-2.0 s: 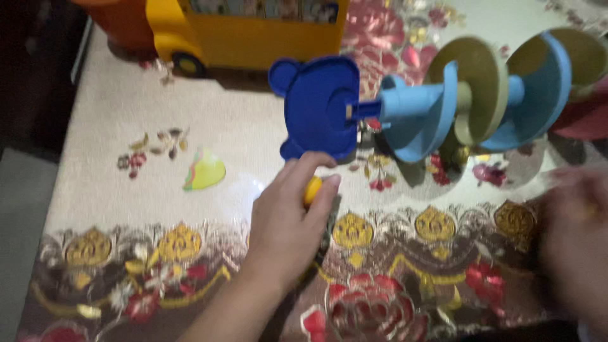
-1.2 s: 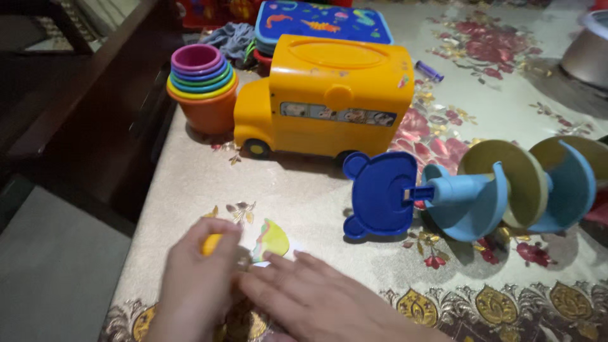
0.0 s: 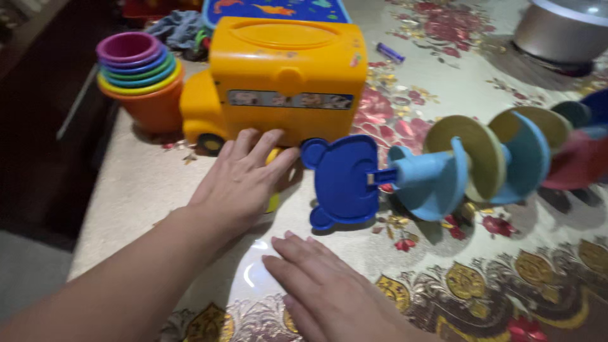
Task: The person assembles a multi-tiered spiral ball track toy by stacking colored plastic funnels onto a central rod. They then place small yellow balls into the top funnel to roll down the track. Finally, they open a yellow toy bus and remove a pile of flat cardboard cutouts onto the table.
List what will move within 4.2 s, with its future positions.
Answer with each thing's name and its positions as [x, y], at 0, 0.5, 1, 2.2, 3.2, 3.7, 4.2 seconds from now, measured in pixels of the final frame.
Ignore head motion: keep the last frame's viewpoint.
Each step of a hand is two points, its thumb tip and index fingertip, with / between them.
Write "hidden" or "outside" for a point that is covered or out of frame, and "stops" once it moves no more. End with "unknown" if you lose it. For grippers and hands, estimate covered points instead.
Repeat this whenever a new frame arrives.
blue bear-shaped top with light blue spiral: [382, 177] [382, 177] [377, 177] [354, 207] [200, 234] [172, 223] [175, 218]
olive green spiral funnel: [473, 155] [473, 155] [451, 123] [470, 159] [472, 192] stops
light blue spiral funnel: [523, 160] [523, 160] [524, 131] [540, 139] [553, 175] stops
olive green spiral funnel: [537, 127] [537, 127] [534, 124] [550, 133] [520, 146] stops
pink spiral funnel: [575, 160] [575, 160] [579, 155] [604, 162] hidden hidden hidden
dark blue round base with teal spiral: [591, 110] [591, 110] [603, 120] outside hidden hidden hidden
left hand: [269, 183]/[295, 148] [309, 223]/[285, 191] [347, 182]/[344, 180] [427, 205]/[430, 175] [239, 270]/[248, 213] [206, 254]/[201, 244] [234, 222]/[233, 228]
right hand: [291, 303]/[272, 259] [380, 223]/[364, 205] [422, 189]/[421, 135] [482, 172]/[475, 132] [241, 311]/[253, 208] [231, 274]/[240, 206] [258, 270]/[240, 224]

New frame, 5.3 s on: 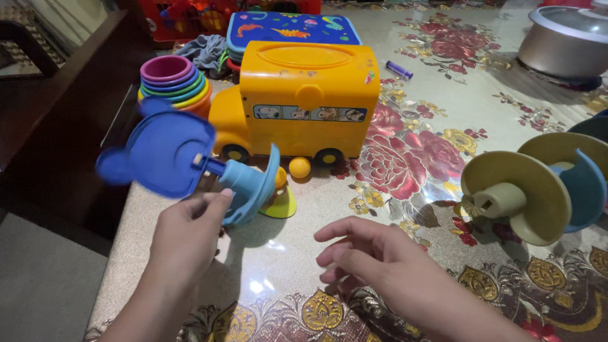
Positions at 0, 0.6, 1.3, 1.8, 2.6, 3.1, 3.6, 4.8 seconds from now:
olive green spiral funnel: [515, 195] [510, 192] [397, 199] [308, 250] [304, 241] [286, 225] [285, 237] [203, 238]
light blue spiral funnel: [583, 190] [570, 178] [477, 180] [457, 177] [411, 191] [427, 201] [418, 208] [389, 221]
olive green spiral funnel: [562, 152] [555, 143] [487, 155] [458, 145] [441, 148] [447, 156] [437, 164] [409, 177]
pink spiral funnel: hidden hidden [529, 176] [510, 160] [500, 156] [509, 159] [498, 167] [446, 172]
dark blue round base with teal spiral: [594, 131] outside [579, 137] [541, 120] [526, 125] [539, 129] [523, 133] [501, 141]
left hand: [228, 196]/[232, 205] [221, 262]/[203, 234] [404, 211]/[393, 204] [302, 253]/[298, 234] [317, 266]/[288, 199] [305, 303]/[308, 273] [295, 283]/[268, 217] [145, 220]/[215, 200]
right hand: [338, 253]/[322, 244] [520, 188]/[533, 148] [418, 185]/[409, 182] [420, 179]/[395, 189] [421, 198]/[400, 173] [478, 166]/[472, 155] [447, 173]/[438, 166] [442, 219]/[437, 148]

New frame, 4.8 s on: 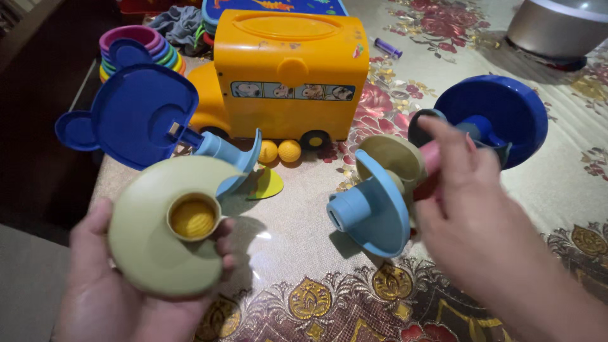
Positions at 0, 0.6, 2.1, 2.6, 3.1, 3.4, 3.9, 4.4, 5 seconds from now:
olive green spiral funnel: [173, 226] [237, 214] [258, 201] [252, 194] [244, 120] [235, 172] [222, 175] [256, 118] [290, 118]
light blue spiral funnel: [372, 205] [418, 189] stops
olive green spiral funnel: [394, 160] [441, 143] stops
pink spiral funnel: [432, 155] [498, 162] stops
dark blue round base with teal spiral: [489, 122] [530, 116] stops
left hand: [104, 208]/[186, 185] [275, 273]/[240, 198] [208, 195]/[209, 206] [219, 196]/[251, 193] [218, 193]/[244, 177] [230, 181]/[250, 166] [222, 163]/[240, 151] [208, 185]/[225, 175] [236, 171]/[253, 161]
right hand: [426, 203]/[423, 130] [326, 273]/[293, 232] [299, 173]/[274, 187] [260, 237]/[246, 170] [267, 205]/[262, 169] [266, 227]/[246, 182] [261, 205]/[252, 144] [248, 140]/[239, 118] [296, 142]/[283, 149]

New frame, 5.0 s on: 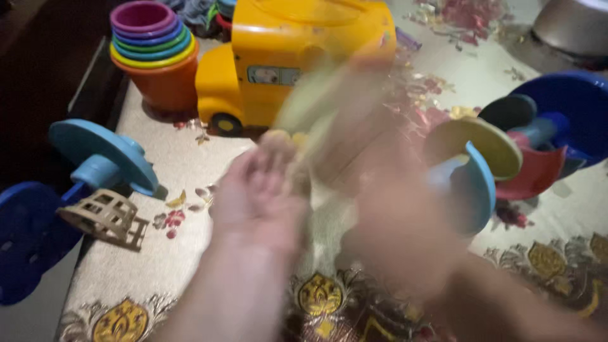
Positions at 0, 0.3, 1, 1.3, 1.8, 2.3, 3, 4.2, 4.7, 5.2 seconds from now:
olive green spiral funnel: [318, 109] [284, 175] [322, 109] [292, 178] [256, 150] [324, 144] [301, 167] [263, 199] [254, 179] [348, 60]
left hand: [251, 161]/[269, 152] [258, 169]/[277, 151] [278, 165]/[306, 149] [255, 161]/[300, 149] [223, 118]/[264, 112] [287, 155]/[269, 121] [278, 160]/[288, 150] [266, 175]/[291, 150] [247, 181]/[269, 165] [227, 183]/[247, 172]
right hand: [323, 135]/[307, 142] [313, 151]/[297, 133] [321, 155]/[310, 112] [298, 203]/[300, 132] [261, 199]/[265, 125] [344, 125]/[306, 128] [325, 141]/[312, 156] [287, 193]/[268, 146] [283, 162]/[285, 104] [280, 127]/[274, 123]

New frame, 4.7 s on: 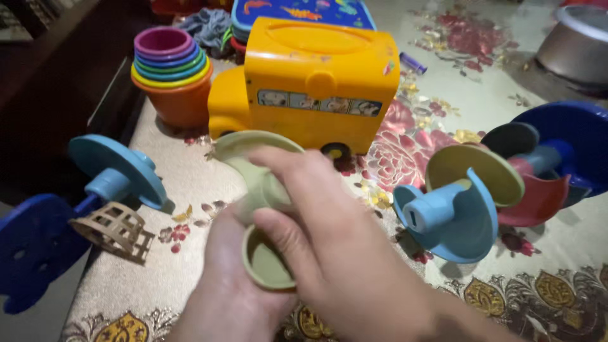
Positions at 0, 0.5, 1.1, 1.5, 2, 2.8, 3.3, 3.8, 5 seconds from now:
olive green spiral funnel: [263, 199] [360, 91] [262, 246] [263, 260] [221, 177] [284, 161] [245, 177] [256, 173] [256, 173]
light blue spiral funnel: [448, 215] [448, 215] [448, 215] [448, 215] [448, 215] [448, 215] [448, 215] [453, 205] [332, 206]
olive green spiral funnel: [477, 172] [477, 172] [477, 172] [477, 172] [477, 172] [477, 172] [477, 172] [453, 159] [412, 172]
pink spiral funnel: [534, 195] [534, 195] [534, 195] [534, 195] [534, 195] [534, 195] [534, 195] [536, 165] [453, 145]
dark blue round base with teal spiral: [561, 147] [561, 147] [561, 147] [561, 147] [561, 147] [561, 147] [561, 147] [553, 140] [491, 117]
left hand: [253, 197]/[275, 181] [234, 199]/[253, 188] [154, 210]/[199, 186] [163, 202]/[206, 185] [194, 163]/[227, 143] [174, 182]/[200, 179] [225, 195]/[209, 192] [436, 222]/[414, 168] [318, 238]/[292, 170]
right hand: [292, 185]/[294, 129] [291, 154]/[285, 148] [277, 244]/[264, 190] [272, 269]/[253, 216] [226, 202]/[270, 118] [308, 156]/[283, 152] [338, 199]/[318, 147] [469, 176]/[475, 175] [431, 179]/[425, 163]

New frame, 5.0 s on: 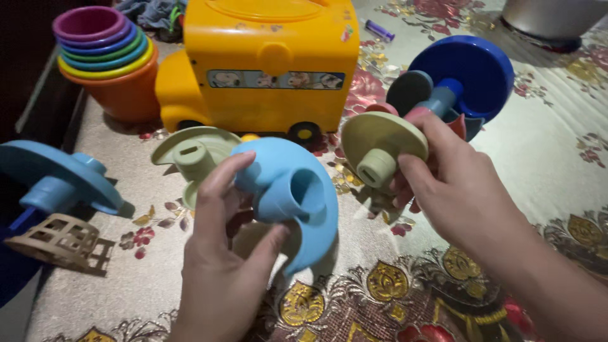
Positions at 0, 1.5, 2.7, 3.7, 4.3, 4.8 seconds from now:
light blue spiral funnel: [287, 198] [174, 232] [189, 224] stops
olive green spiral funnel: [382, 150] [371, 143] [406, 185] [309, 234] [336, 260] [336, 260]
pink spiral funnel: [423, 118] [427, 120] [431, 169] [403, 160] [392, 174] [438, 154]
dark blue round base with teal spiral: [458, 84] [447, 81] [449, 96] [432, 90] [439, 77] [543, 45]
left hand: [286, 229]/[249, 159] [175, 244]/[156, 206] [416, 213]/[396, 154] [297, 274]/[279, 245] [330, 250]/[292, 201] [402, 140]/[365, 143]
right hand: [403, 155]/[397, 139] [383, 146]/[377, 126] [429, 117]/[405, 131] [434, 110]/[390, 111] [427, 108]/[389, 117] [508, 70]/[432, 87]

